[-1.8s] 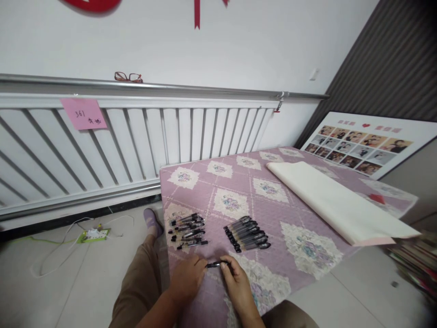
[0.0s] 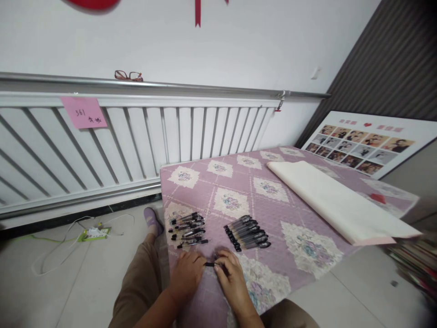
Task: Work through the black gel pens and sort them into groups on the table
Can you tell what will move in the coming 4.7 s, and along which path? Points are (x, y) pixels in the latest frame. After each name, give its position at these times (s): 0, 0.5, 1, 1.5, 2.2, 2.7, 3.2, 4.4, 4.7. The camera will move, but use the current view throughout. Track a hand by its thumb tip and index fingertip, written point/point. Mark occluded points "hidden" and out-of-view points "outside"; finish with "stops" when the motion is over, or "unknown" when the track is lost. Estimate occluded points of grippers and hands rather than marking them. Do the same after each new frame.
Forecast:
black gel pen: (201, 264) (201, 265) (201, 264) (201, 264) (197, 261) (194, 256) (192, 246) (187, 240) hidden
black pen cap: (223, 267) (223, 267) (223, 267) (222, 267) (222, 261) (218, 263) (218, 262) (200, 247) (202, 249)
left hand: (201, 264)/(207, 263) (201, 264)/(207, 264) (201, 264)/(206, 264) (202, 264)/(206, 263) (198, 262)/(203, 258) (196, 258)/(202, 255) (197, 246)/(201, 241) (191, 250)/(197, 244) (191, 252)/(198, 245)
right hand: (217, 265)/(215, 264) (217, 264)/(215, 265) (217, 263)/(215, 265) (217, 263)/(215, 265) (224, 260)/(224, 258) (216, 264)/(216, 251) (219, 264)/(216, 255) (206, 249)/(203, 245) (237, 250)/(237, 244)

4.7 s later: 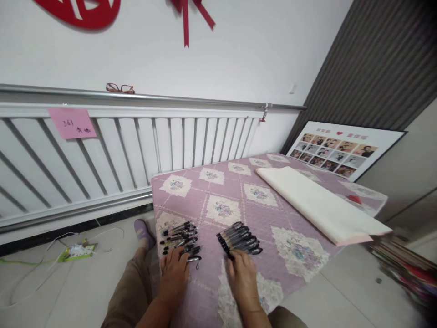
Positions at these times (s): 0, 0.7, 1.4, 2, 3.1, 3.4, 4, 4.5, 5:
black gel pen: (246, 253) (235, 266) (218, 275) (206, 280) (203, 283) stops
black pen cap: (257, 251) (249, 262) (227, 271) (221, 280) (221, 285) (215, 281) (219, 281) stops
left hand: (183, 264)/(190, 255) (200, 265)/(201, 268) (203, 275)/(206, 271) (206, 279)/(206, 279) (206, 283)/(204, 284) stops
right hand: (229, 258)/(229, 252) (226, 269)/(224, 264) (230, 275)/(226, 261) (215, 280)/(214, 267) (216, 284)/(214, 283) (217, 277)/(214, 284) (217, 280)/(216, 277) (214, 278)/(212, 284) (216, 282)/(214, 281)

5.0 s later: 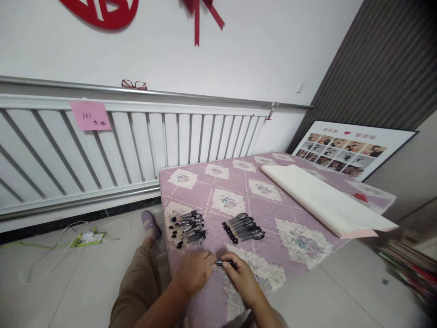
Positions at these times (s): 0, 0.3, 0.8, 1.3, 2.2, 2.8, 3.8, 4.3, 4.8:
black gel pen: (210, 261) (209, 260) (209, 259) (207, 260) (209, 260) (203, 253) stops
black pen cap: (225, 263) (221, 262) (227, 258) (227, 259) (227, 261) (224, 253) (225, 258) stops
left hand: (214, 265)/(213, 264) (213, 263)/(211, 263) (212, 262)/(211, 263) (213, 262)/(212, 263) (212, 262)/(212, 264) (206, 254)/(209, 253) stops
right hand: (223, 261)/(221, 261) (222, 252)/(226, 271) (221, 260)/(222, 259) (216, 261)/(221, 269) (220, 261)/(222, 268) (221, 253)/(219, 250) (218, 252)/(217, 259) stops

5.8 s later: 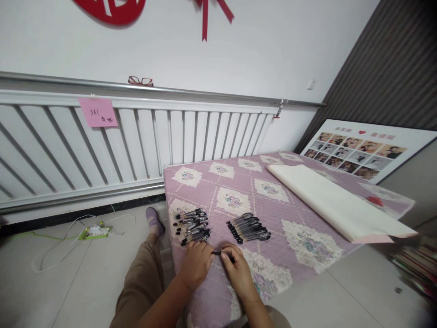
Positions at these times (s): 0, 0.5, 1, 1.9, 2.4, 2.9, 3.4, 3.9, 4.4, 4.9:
black gel pen: (206, 253) (206, 254) (207, 254) (207, 251) (199, 255) (193, 253) (193, 248) (192, 243) hidden hidden
black pen cap: (229, 257) (230, 257) (230, 257) (227, 257) (226, 259) (226, 256) (228, 256) (212, 243) (203, 245) (203, 245)
left hand: (213, 254)/(213, 254) (213, 255)/(213, 255) (213, 255)/(213, 256) (210, 251)/(212, 252) (215, 257)/(214, 258) (209, 250)/(209, 252) (201, 249)/(203, 243) (196, 244)/(199, 244) (194, 241)/(197, 238) (190, 243)/(198, 237)
right hand: (223, 252)/(221, 254) (223, 250)/(223, 257) (223, 252)/(222, 255) (229, 249)/(227, 247) (220, 254)/(219, 260) (225, 249)/(223, 249) (227, 253)/(226, 242) (214, 245)/(208, 240) (230, 240)/(228, 231) (248, 244)/(244, 236)

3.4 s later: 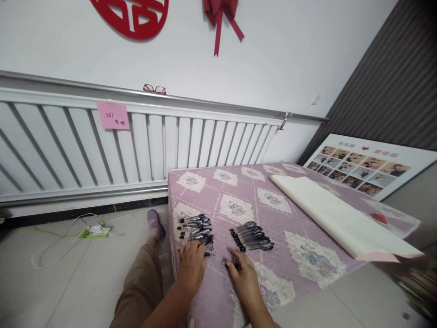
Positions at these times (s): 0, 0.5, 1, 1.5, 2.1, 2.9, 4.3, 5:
black pen cap: (231, 263) (215, 249) (207, 250) (207, 250) hidden hidden hidden hidden
black gel pen: (257, 247) (257, 247) (257, 247) (259, 250) (244, 257) (225, 263) (208, 259) (209, 263)
black pen cap: (268, 247) (268, 247) (268, 247) (271, 248) (258, 259) (238, 262) (239, 264) (226, 264)
left hand: (204, 255)/(206, 249) (199, 249)/(202, 250) (197, 246)/(200, 243) (193, 248)/(201, 242) (210, 259)/(211, 261) (206, 253)/(209, 254) (209, 260)/(210, 260) (215, 268)/(214, 267)
right hand: (230, 260)/(229, 249) (217, 251)/(211, 246) (233, 247)/(231, 238) (251, 253)/(246, 245) (235, 259)/(231, 255) (238, 265)/(236, 252) (235, 263)/(233, 259) (227, 266)/(226, 271)

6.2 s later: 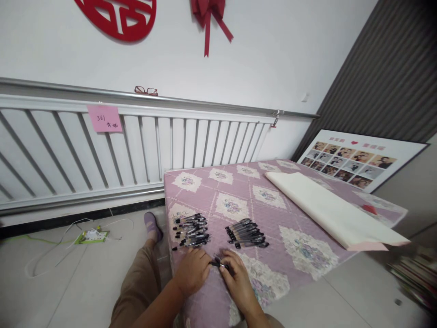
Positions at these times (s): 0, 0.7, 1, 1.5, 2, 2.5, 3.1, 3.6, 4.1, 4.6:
black gel pen: (204, 261) (205, 262) (205, 261) (202, 258) (196, 253) (193, 253) (193, 255) (193, 249) (188, 245) (188, 245)
black pen cap: (223, 264) (222, 263) (222, 262) (221, 261) (221, 261) (219, 264) (220, 266) (214, 253) (203, 243) (205, 242)
left hand: (210, 265)/(209, 265) (210, 266)/(212, 263) (210, 265)/(212, 263) (206, 260)/(207, 260) (201, 255)/(203, 253) (197, 251)/(202, 247) (203, 263)/(206, 265) (202, 262)/(205, 263) stops
right hand: (222, 266)/(220, 264) (222, 265)/(220, 265) (221, 264)/(221, 260) (226, 261)/(224, 260) (220, 265)/(219, 257) (220, 269)/(216, 259) (220, 268)/(214, 259) (213, 252)/(209, 246) (200, 245)/(197, 240) (202, 242)/(198, 239)

